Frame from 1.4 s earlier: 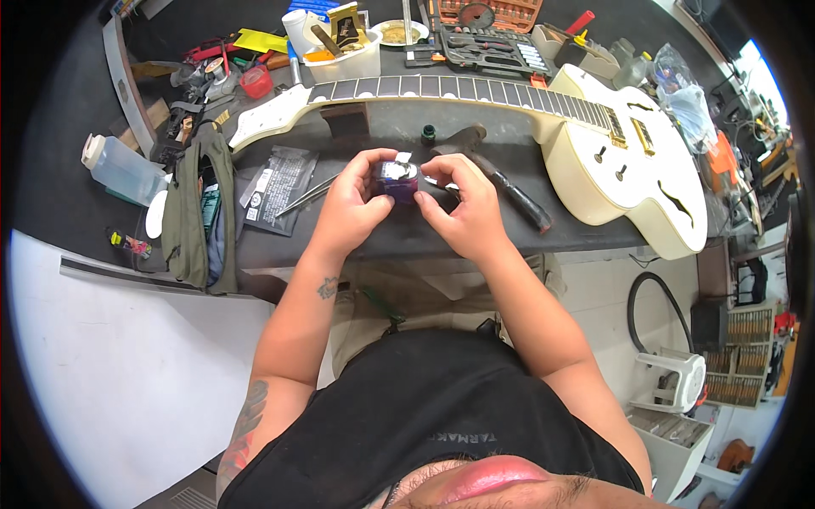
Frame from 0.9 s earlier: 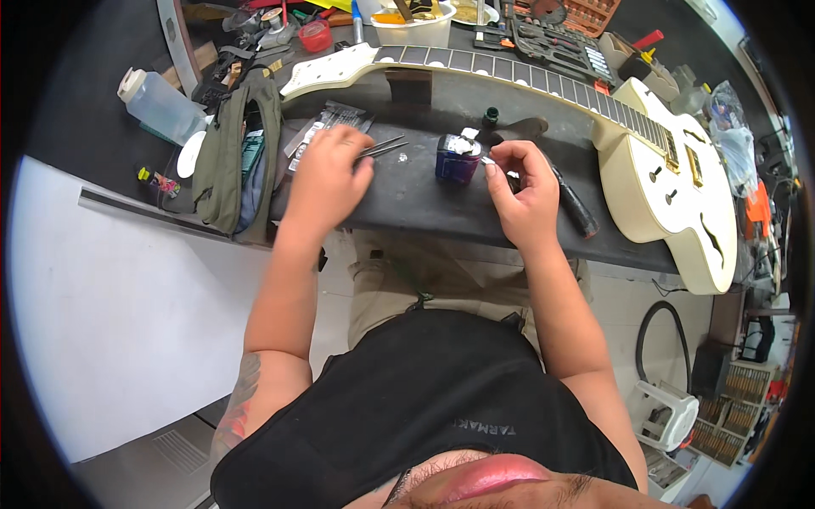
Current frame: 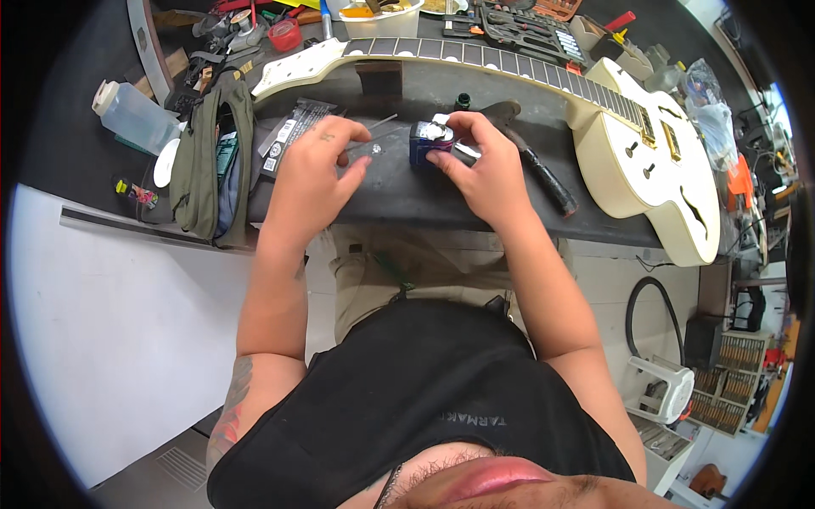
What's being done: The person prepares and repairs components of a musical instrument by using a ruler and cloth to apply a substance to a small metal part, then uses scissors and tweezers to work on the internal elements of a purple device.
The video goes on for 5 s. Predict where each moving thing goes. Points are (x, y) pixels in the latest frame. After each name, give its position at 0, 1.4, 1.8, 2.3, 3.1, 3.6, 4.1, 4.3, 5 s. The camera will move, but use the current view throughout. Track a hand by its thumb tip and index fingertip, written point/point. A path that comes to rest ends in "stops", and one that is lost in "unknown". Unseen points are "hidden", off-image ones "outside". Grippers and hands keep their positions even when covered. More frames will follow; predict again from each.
long metal tweezers: (357, 136) (397, 144) (392, 150) (393, 141) (392, 143) (378, 150) (387, 145) (381, 152) (389, 146)
left hand: (361, 154)/(361, 140) (403, 146)/(392, 123) (395, 149)/(382, 124) (401, 140)/(387, 109) (404, 141)/(389, 109) (387, 150)/(372, 118) (400, 143)/(382, 111) (389, 151)/(372, 116) (399, 146)/(381, 114)
right hand: (434, 157)/(447, 124) (444, 143)/(457, 125) (450, 141)/(459, 128) (449, 137)/(458, 116) (448, 151)/(450, 137) (444, 150)/(460, 135) (444, 138)/(450, 135) stops

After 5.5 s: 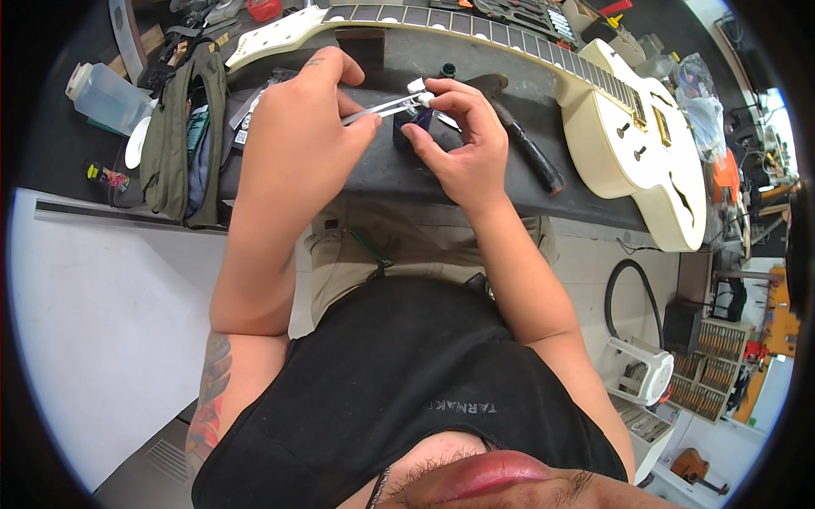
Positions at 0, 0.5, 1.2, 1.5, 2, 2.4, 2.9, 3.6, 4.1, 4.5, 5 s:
left hand: (368, 115)/(354, 83) (379, 112)/(362, 83) (364, 114)/(355, 82) (368, 105)/(356, 73) (368, 110)/(359, 78) (365, 104)/(358, 72) (364, 111)/(361, 73) (358, 105)/(355, 61) (365, 109)/(357, 66) (352, 111)/(342, 69) (369, 107)/(353, 66)

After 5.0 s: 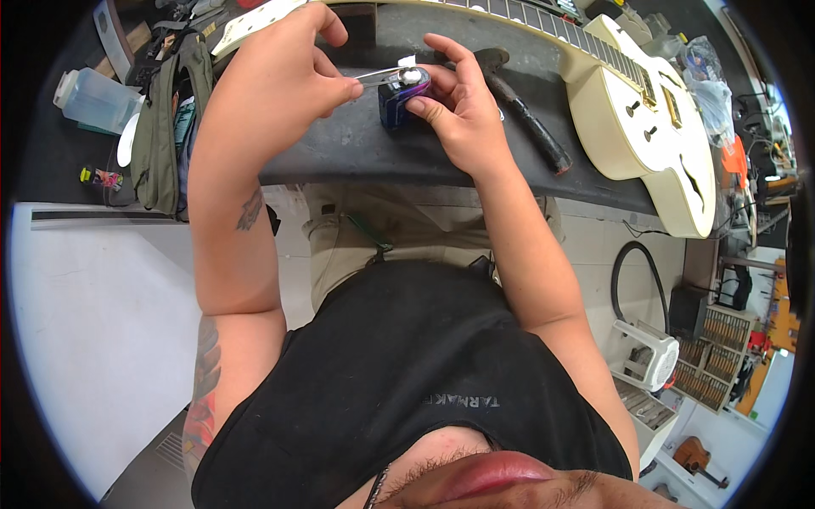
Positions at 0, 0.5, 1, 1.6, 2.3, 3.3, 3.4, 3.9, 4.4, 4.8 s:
purple-blue vape device with cotton wick: (402, 97) (406, 99) (417, 108) (417, 109) (410, 98) stops
long metal tweezers: (354, 80) (352, 66) (344, 64) (275, 44) (302, 88) (307, 63) (307, 65) (328, 64) (318, 65) (312, 61)
left hand: (358, 85)/(340, 43) (357, 80)/(348, 33) (338, 70)/(345, 51) (316, 74)/(328, 37) (337, 84)/(340, 69) (351, 64)/(350, 54) (350, 64)/(351, 53) (370, 65)/(371, 56) (361, 62)/(360, 54) (351, 57)/(350, 48)
right hand: (409, 103)/(428, 43) (415, 98)/(431, 36) (426, 90)/(436, 39) (419, 93)/(431, 42) (409, 101)/(442, 40) stops

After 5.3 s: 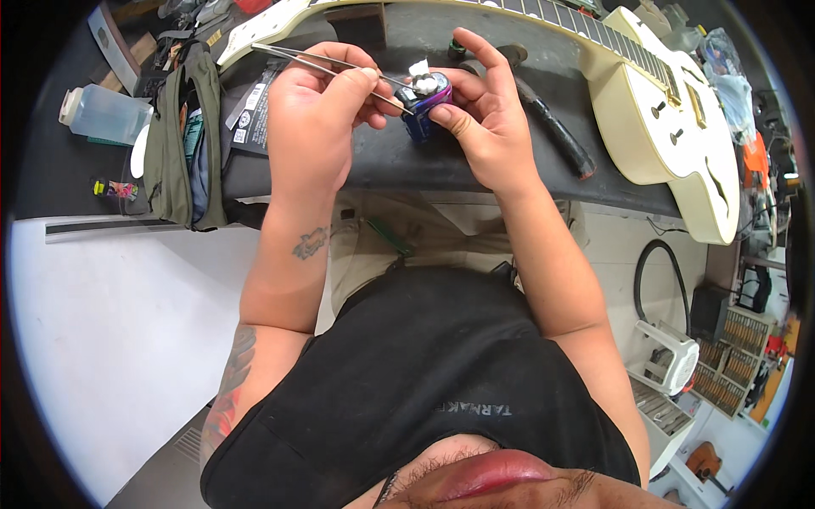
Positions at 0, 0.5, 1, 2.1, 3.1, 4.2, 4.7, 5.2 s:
long metal tweezers: (334, 67) (318, 74) (313, 76) (311, 91) (319, 98) (318, 94) (317, 95) (289, 100)
left hand: (366, 67)/(371, 60) (349, 69)/(353, 62) (361, 76)/(365, 64) (363, 85)/(364, 72) (368, 90)/(364, 78) (371, 93)/(366, 84) (370, 92)/(365, 83) (348, 90)/(351, 75)
right hand: (429, 110)/(457, 36) (426, 109)/(458, 35) (423, 110)/(457, 35) (413, 122)/(458, 36) (407, 124)/(458, 35) (407, 125)/(456, 37) (412, 124)/(453, 41) (417, 114)/(452, 40)

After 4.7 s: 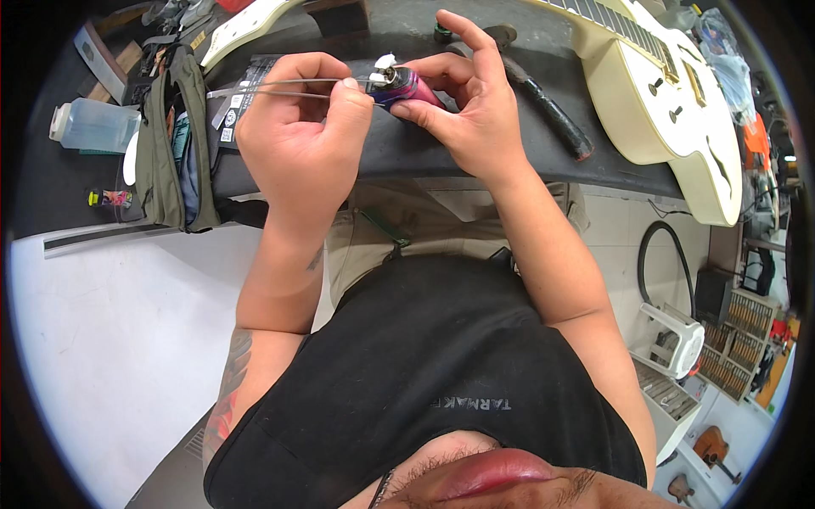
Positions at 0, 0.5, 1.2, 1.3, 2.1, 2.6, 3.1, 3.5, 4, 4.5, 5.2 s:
purple-blue vape device with cotton wick: (406, 93) (404, 92) (421, 106) (422, 106) (420, 105) (420, 104) (421, 105) (421, 104) (428, 101) (438, 92) (429, 98)
long metal tweezers: (295, 88) (267, 95) (333, 96) (337, 93) (316, 85) (324, 85) (325, 84) (322, 84) (280, 88) (296, 81) (350, 64)
left hand: (350, 80)/(344, 71) (326, 80)/(328, 65) (363, 89)/(362, 77) (366, 87)/(365, 73) (369, 82)/(366, 72) (369, 85)/(372, 73) (374, 84)/(378, 74) (373, 85)/(373, 71) (305, 79)/(310, 70) (325, 80)/(327, 65) (382, 64)/(387, 56)
right hand: (398, 110)/(437, 23) (403, 100)/(436, 22) (441, 112)/(402, 50) (441, 112)/(403, 49) (438, 109)/(405, 46) (437, 108)/(406, 45) (434, 109)/(407, 44) (434, 107)/(407, 44) (398, 130)/(441, 67) (455, 108)/(436, 62) (425, 92)/(457, 80)

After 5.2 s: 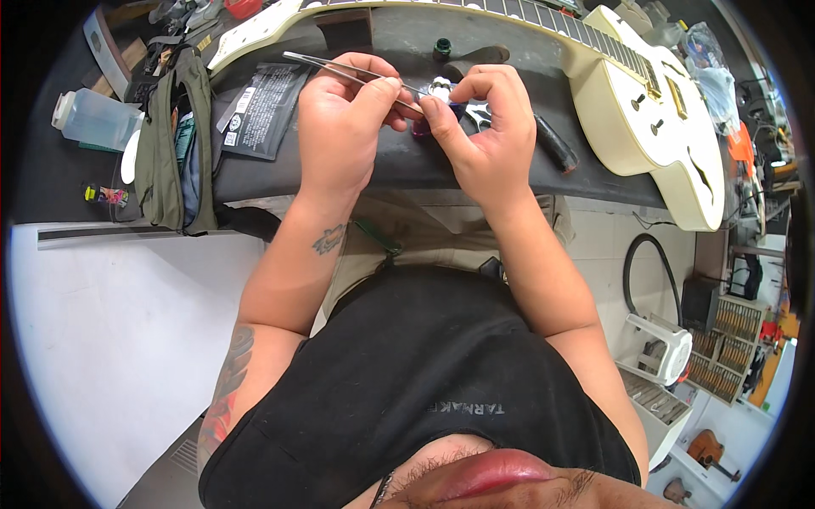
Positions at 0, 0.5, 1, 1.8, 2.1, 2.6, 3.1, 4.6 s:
long metal tweezers: (359, 76) (357, 77) (346, 75) (358, 79) (350, 89) (356, 86) (377, 87) (367, 88)
left hand: (389, 79)/(394, 71) (386, 75)/(389, 71) (381, 75)/(383, 66) (400, 85)/(402, 78) (400, 91)/(403, 84) (409, 91)/(409, 82) (419, 95)/(416, 87) (410, 93)/(408, 88)

